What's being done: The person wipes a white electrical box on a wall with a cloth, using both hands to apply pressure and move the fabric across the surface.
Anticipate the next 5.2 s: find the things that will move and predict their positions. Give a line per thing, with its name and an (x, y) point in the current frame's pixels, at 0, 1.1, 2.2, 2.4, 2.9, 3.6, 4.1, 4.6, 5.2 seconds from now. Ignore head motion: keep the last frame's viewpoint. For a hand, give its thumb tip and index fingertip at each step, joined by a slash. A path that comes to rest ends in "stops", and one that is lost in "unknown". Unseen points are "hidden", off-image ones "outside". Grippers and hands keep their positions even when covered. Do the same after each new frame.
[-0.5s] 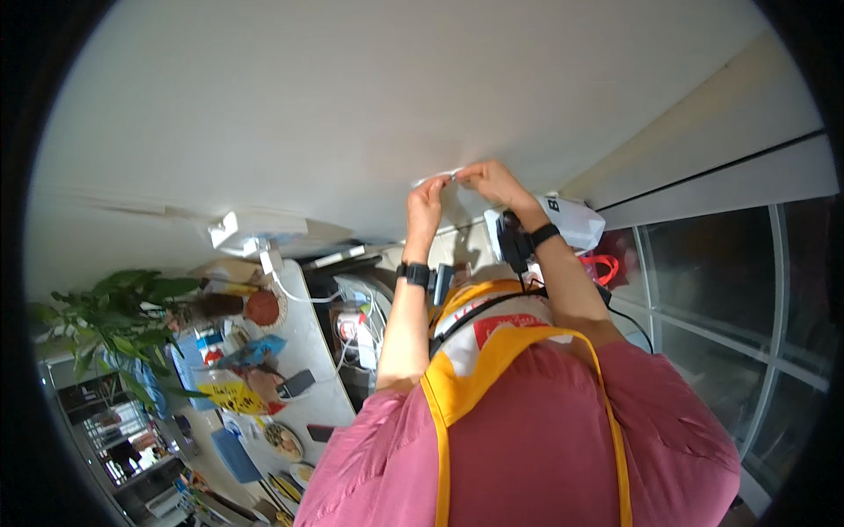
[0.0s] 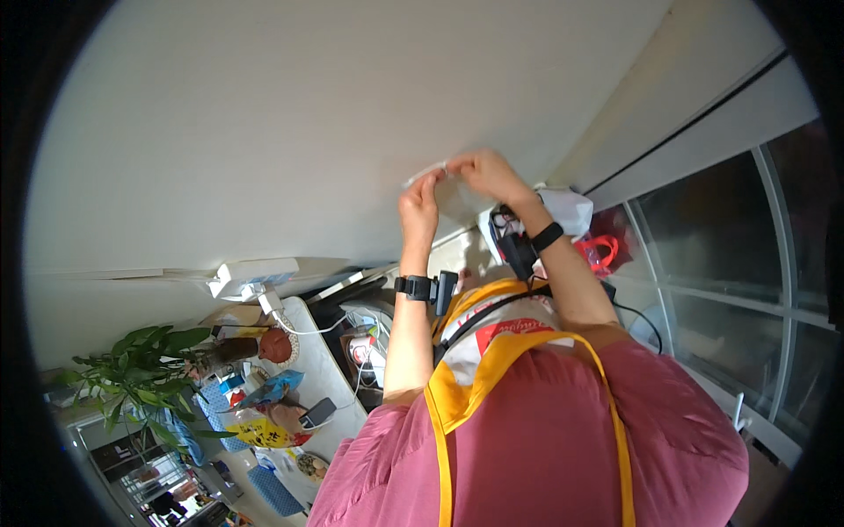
white cleaning cloth: (443, 169) (480, 101) (400, 106) (404, 118) (403, 144) (403, 156) (375, 176) (383, 194) (457, 149)
left hand: (434, 179)/(441, 173) (455, 117)/(467, 105) (377, 134)/(387, 112) (377, 140)/(389, 124) (380, 157)/(393, 143) (372, 161)/(385, 152) (349, 184)/(363, 177) (355, 196)/(371, 194) (433, 156)/(444, 150)
right hand: (464, 168)/(452, 168) (509, 103)/(486, 95) (455, 107)/(414, 103) (446, 115)/(410, 111) (439, 140)/(408, 138) (439, 142)/(413, 141) (407, 169)/(380, 171) (409, 189)/(388, 190) (484, 148)/(466, 146)

